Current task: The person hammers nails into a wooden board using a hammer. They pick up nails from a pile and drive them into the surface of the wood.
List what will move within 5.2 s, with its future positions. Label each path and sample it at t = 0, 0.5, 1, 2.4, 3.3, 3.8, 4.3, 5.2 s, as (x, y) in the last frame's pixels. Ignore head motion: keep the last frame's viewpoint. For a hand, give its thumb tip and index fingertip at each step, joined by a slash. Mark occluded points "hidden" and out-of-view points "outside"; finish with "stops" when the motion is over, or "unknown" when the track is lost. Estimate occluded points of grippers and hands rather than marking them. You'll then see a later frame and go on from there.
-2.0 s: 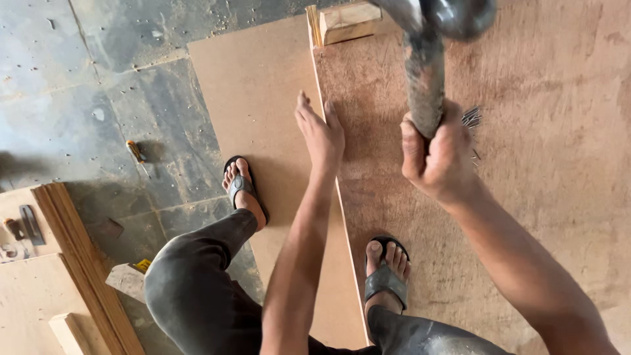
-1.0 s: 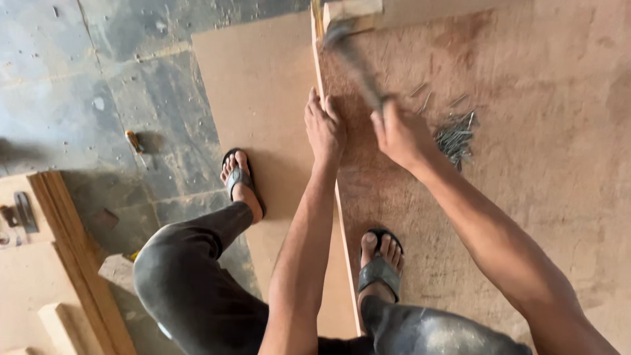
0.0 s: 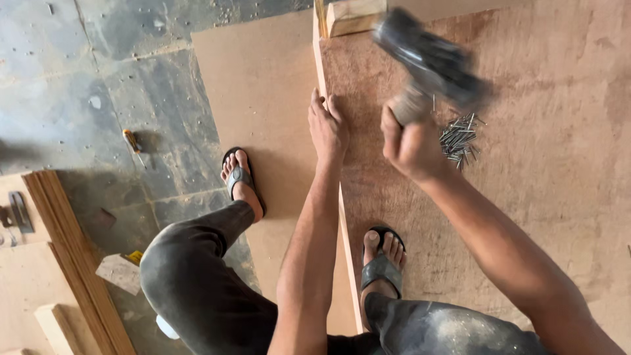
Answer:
ball-peen hammer: (418, 94) (361, 88) (373, 64) (443, 113) (437, 111) (428, 84) (414, 75) (422, 70)
single steel nail: hidden hidden hidden (371, 80) (358, 30) (362, 32) hidden hidden
left hand: (331, 98)/(314, 89) (331, 100)/(316, 91) (332, 96)/(317, 86) (368, 84)/(366, 73) (356, 36)/(354, 30) (361, 40)/(358, 33) (362, 41)/(361, 32) (355, 52)/(355, 40)
right hand: (380, 107)/(384, 116) (374, 120)/(383, 112) (381, 98)/(389, 92) (425, 143)/(428, 140) (424, 143)/(424, 140) (427, 122)/(438, 116) (418, 112)/(428, 106) (420, 110)/(433, 98)

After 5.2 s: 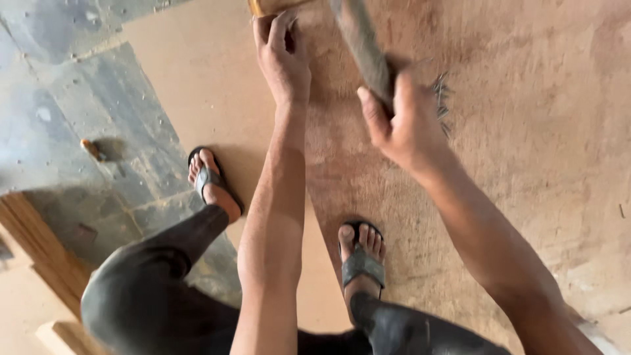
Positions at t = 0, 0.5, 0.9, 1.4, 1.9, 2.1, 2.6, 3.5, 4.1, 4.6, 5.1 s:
ball-peen hammer: (365, 49) (410, 77) (420, 74) (360, 73) (346, 69) (422, 77) (354, 78) (342, 62) (388, 74) (363, 58) (368, 78)
left hand: (295, 31)/(292, 16) (324, 117)/(324, 88) stops
right hand: (368, 98)/(384, 80) (384, 137)/(398, 131) (385, 142)/(395, 137) (364, 130)/(379, 125) (359, 128)/(375, 121) (375, 141)/(384, 137) (366, 132)/(385, 127) (367, 124)/(382, 121) (385, 131)/(395, 123) (386, 134)/(403, 101) (381, 144)/(393, 120)

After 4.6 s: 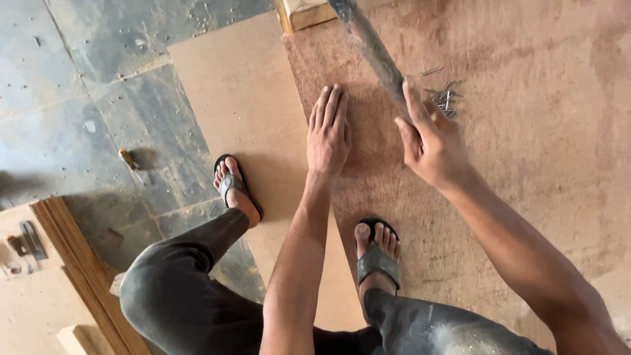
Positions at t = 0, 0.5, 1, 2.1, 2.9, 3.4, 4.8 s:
ball-peen hammer: (379, 59) (383, 73) (409, 68) (376, 57) (598, 143) (601, 147) outside
small bunch of nails: hidden hidden hidden hidden (411, 86) (397, 77) outside
left hand: (341, 117)/(341, 91) (340, 118)/(341, 91) (342, 117)/(343, 90) (339, 121)/(342, 91) (409, 87)/(416, 77) (402, 76)/(398, 73) outside
right hand: (400, 126)/(414, 93) (395, 133)/(406, 106) (404, 132)/(422, 108) (395, 83)/(410, 82) (575, 164)/(584, 170) (577, 163)/(609, 161) outside

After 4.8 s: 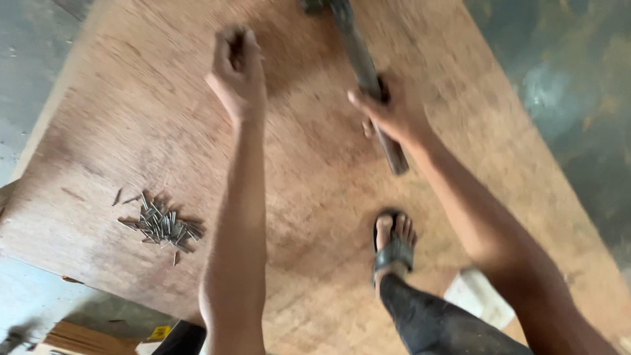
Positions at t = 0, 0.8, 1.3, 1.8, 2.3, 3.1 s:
ball-peen hammer: (365, 77) outside outside outside outside hidden
small bunch of nails: (237, 41) outside outside outside outside hidden
left hand: (242, 25)/(243, 29) outside outside outside outside unknown
right hand: (351, 91)/(364, 89) outside outside outside outside unknown

